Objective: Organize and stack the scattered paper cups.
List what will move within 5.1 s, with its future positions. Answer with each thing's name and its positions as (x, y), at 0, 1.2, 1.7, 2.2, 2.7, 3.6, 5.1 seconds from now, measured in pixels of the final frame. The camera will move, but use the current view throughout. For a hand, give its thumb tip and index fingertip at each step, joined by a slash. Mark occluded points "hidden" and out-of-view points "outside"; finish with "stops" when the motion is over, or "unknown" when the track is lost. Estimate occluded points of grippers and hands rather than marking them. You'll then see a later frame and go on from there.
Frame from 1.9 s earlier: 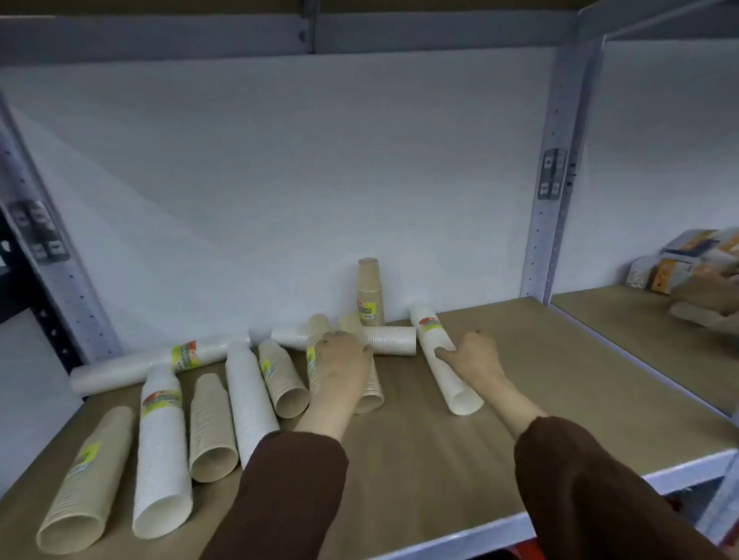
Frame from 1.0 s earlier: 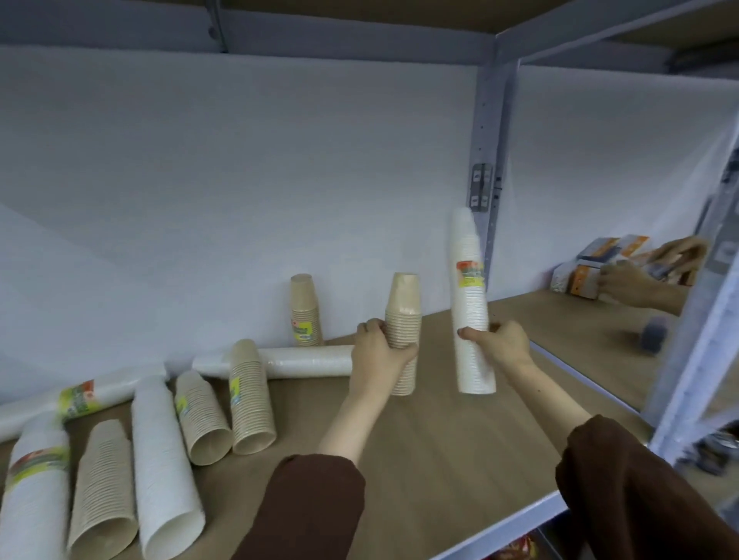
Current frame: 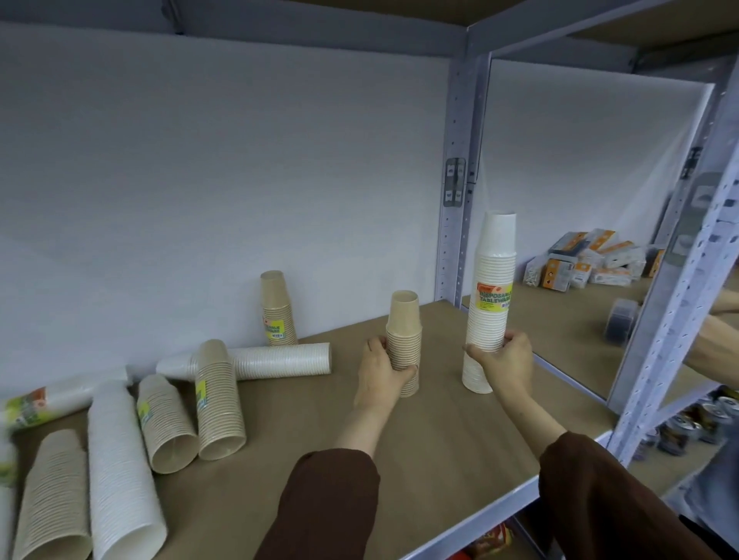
tall white paper cup stack: (246, 363) (246, 363) (249, 362) (282, 330) (355, 304) (336, 303) (336, 302)
short brown paper cup stack: (217, 400) (213, 402) (227, 395) (202, 343) (273, 359) stops
left hand: (414, 366)/(385, 341) (228, 383)/(190, 380) (253, 385)/(224, 392) (234, 347)/(200, 345) (295, 370)/(262, 354) (294, 392)/(258, 367) outside
right hand: (466, 348)/(500, 334) (288, 358)/(291, 333) (286, 361)/(282, 338) (318, 359)/(330, 338) (332, 352)/(359, 334) (323, 352)/(349, 338) (139, 415)/(165, 410)

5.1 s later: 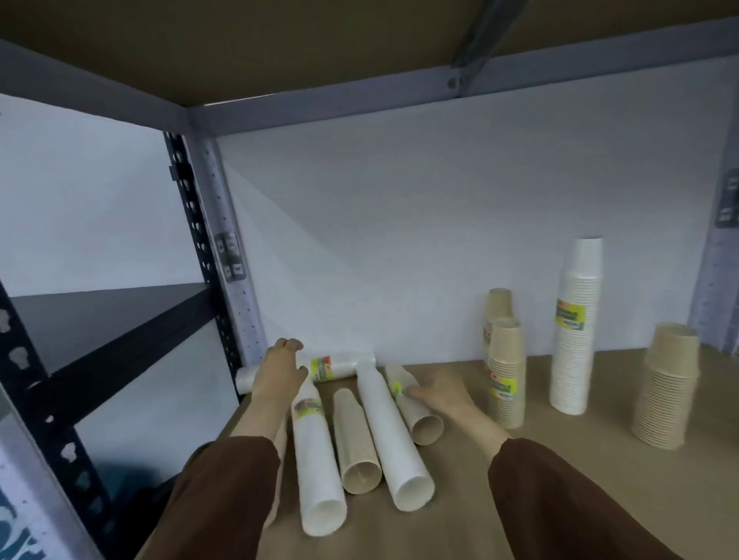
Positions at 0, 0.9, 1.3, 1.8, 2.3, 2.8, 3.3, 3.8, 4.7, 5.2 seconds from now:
tall white paper cup stack: (309, 369) (305, 370) (296, 360) (285, 321) (263, 330) (260, 330) (242, 340) stops
short brown paper cup stack: (412, 404) (409, 399) (413, 359) (419, 346) (425, 354) stops
short brown paper cup stack: (278, 468) (278, 468) (278, 468) (278, 468) (278, 468) (278, 468) (278, 468) (249, 432) (218, 419) (204, 433)
tall white paper cup stack: (391, 434) (391, 434) (391, 434) (391, 434) (391, 434) (391, 434) (391, 434) (381, 410) (381, 344) (380, 341)
left hand: (299, 364)/(297, 343) (290, 368)/(292, 358) (291, 370)/(279, 360) (295, 351)/(275, 343) (287, 364)/(263, 358) (286, 377)/(258, 363) (273, 409)/(247, 415) (273, 422)/(246, 413) (261, 424)/(222, 409) (294, 429)/(274, 449)
right hand: (401, 391)/(416, 393) (396, 403)/(419, 398) (406, 375)/(422, 374) (411, 369)/(428, 351) (414, 380)/(437, 359) (412, 386)/(440, 364) (387, 397)/(405, 406) (359, 402)/(382, 392) (362, 383)/(391, 362) (336, 423)/(363, 427)

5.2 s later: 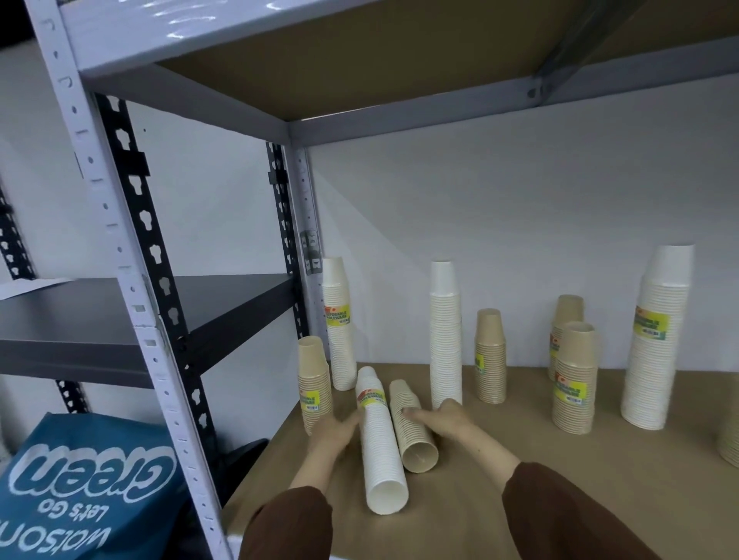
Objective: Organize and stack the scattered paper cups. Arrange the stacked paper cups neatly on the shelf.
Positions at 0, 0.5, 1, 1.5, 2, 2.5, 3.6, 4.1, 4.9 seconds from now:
tall white paper cup stack: (446, 337) (446, 337) (446, 337) (446, 337) (446, 337) (446, 337) (446, 338) (447, 339) (461, 344)
tall white paper cup stack: (378, 439) (366, 399) (354, 366) stops
short brown paper cup stack: (412, 425) (409, 382) (416, 391) stops
left hand: (363, 407)/(343, 425) (380, 393)/(358, 392) (375, 383)/(342, 364) (379, 395)/(345, 373) (360, 389)/(334, 375) (318, 353)/(312, 346) (412, 312)/(405, 297) (412, 347)/(411, 337) (407, 344)/(414, 334)
right hand: (402, 407)/(426, 415) (400, 403)/(416, 390) (406, 417)/(427, 392) (406, 423)/(426, 395) (410, 411)/(434, 387) (422, 352)/(436, 337) (439, 273)/(446, 250) (441, 270)/(447, 260) (463, 266)/(450, 257)

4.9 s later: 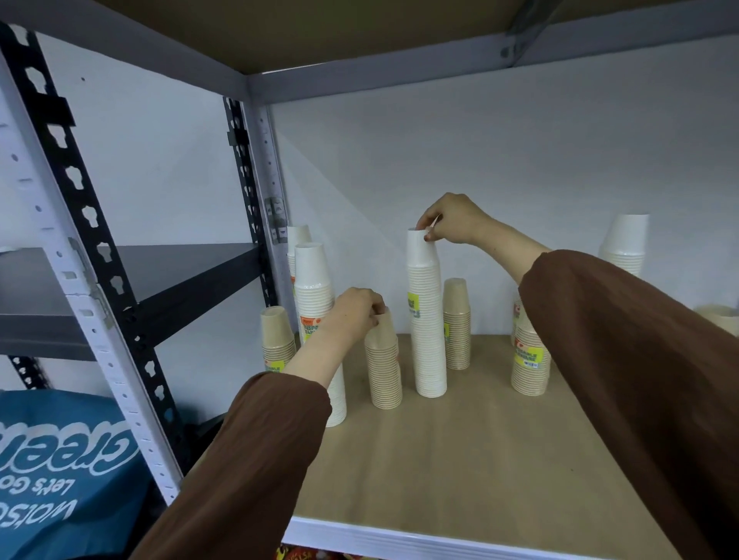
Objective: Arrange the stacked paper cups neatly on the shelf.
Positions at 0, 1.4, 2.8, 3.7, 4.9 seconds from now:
left hand: (371, 313)/(380, 304) (375, 314)/(372, 305) (360, 297)/(368, 285) (256, 319)/(259, 302) (272, 312)/(274, 307)
right hand: (428, 234)/(416, 225) (422, 236)/(424, 233) (439, 236)/(440, 229) (463, 280)/(463, 265) (466, 289)/(459, 280)

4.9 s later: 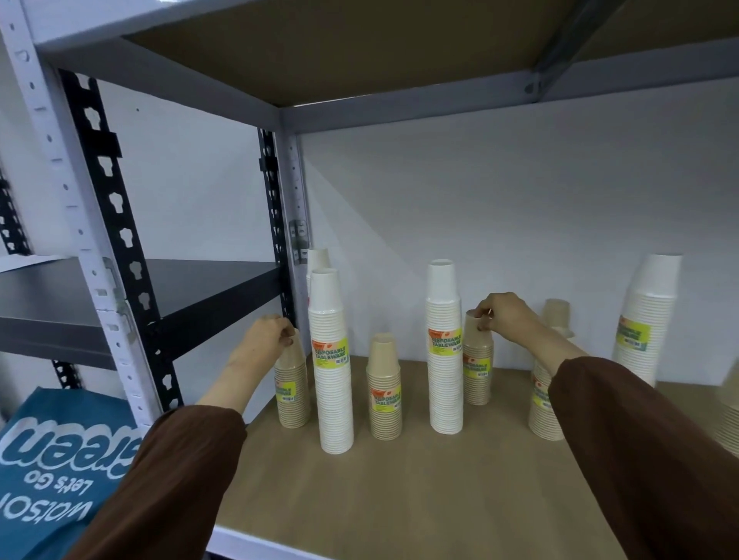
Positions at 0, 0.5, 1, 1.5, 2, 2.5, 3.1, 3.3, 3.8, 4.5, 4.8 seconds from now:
short brown paper cup stack: (727, 413) (727, 413) (727, 413) (727, 413) (727, 413) (727, 413) (727, 413) (727, 413) outside outside outside
short brown paper cup stack: (477, 357) (476, 356) (502, 364) stops
short brown paper cup stack: (291, 379) (287, 378) (298, 393) stops
left hand: (287, 333)/(289, 327) (290, 332)/(284, 330) (282, 319)/(284, 312) (270, 333)/(271, 325) (336, 366)/(321, 374) (501, 403)/(501, 398) (534, 335)/(543, 314) (537, 338)/(552, 318) (542, 331)/(538, 327) stops
right hand: (482, 321)/(476, 311) (481, 319)/(476, 310) (482, 310)/(482, 300) (512, 312)/(508, 302) (552, 329)/(547, 315) (728, 347)/(717, 329) outside outside outside outside outside

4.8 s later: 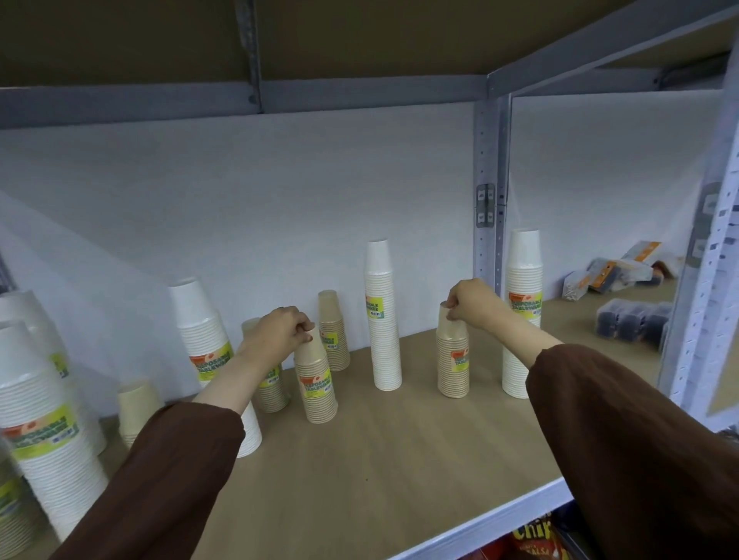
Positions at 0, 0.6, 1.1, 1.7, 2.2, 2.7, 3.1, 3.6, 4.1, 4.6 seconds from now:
left hand: (308, 328)/(309, 319) (310, 329)/(309, 319) (311, 329)/(308, 323) (311, 329)/(311, 318) (331, 314)/(330, 300) (356, 257)/(359, 238) (365, 245)/(371, 235) (374, 242)/(373, 238) stops
right hand: (449, 308)/(451, 302) (446, 308)/(453, 304) (448, 309)/(451, 300) (446, 308)/(450, 297) (453, 296)/(455, 280) (514, 242)/(517, 215) (525, 248)/(524, 222) (529, 245)/(528, 223) (512, 275)/(515, 253) (482, 408)/(481, 396)

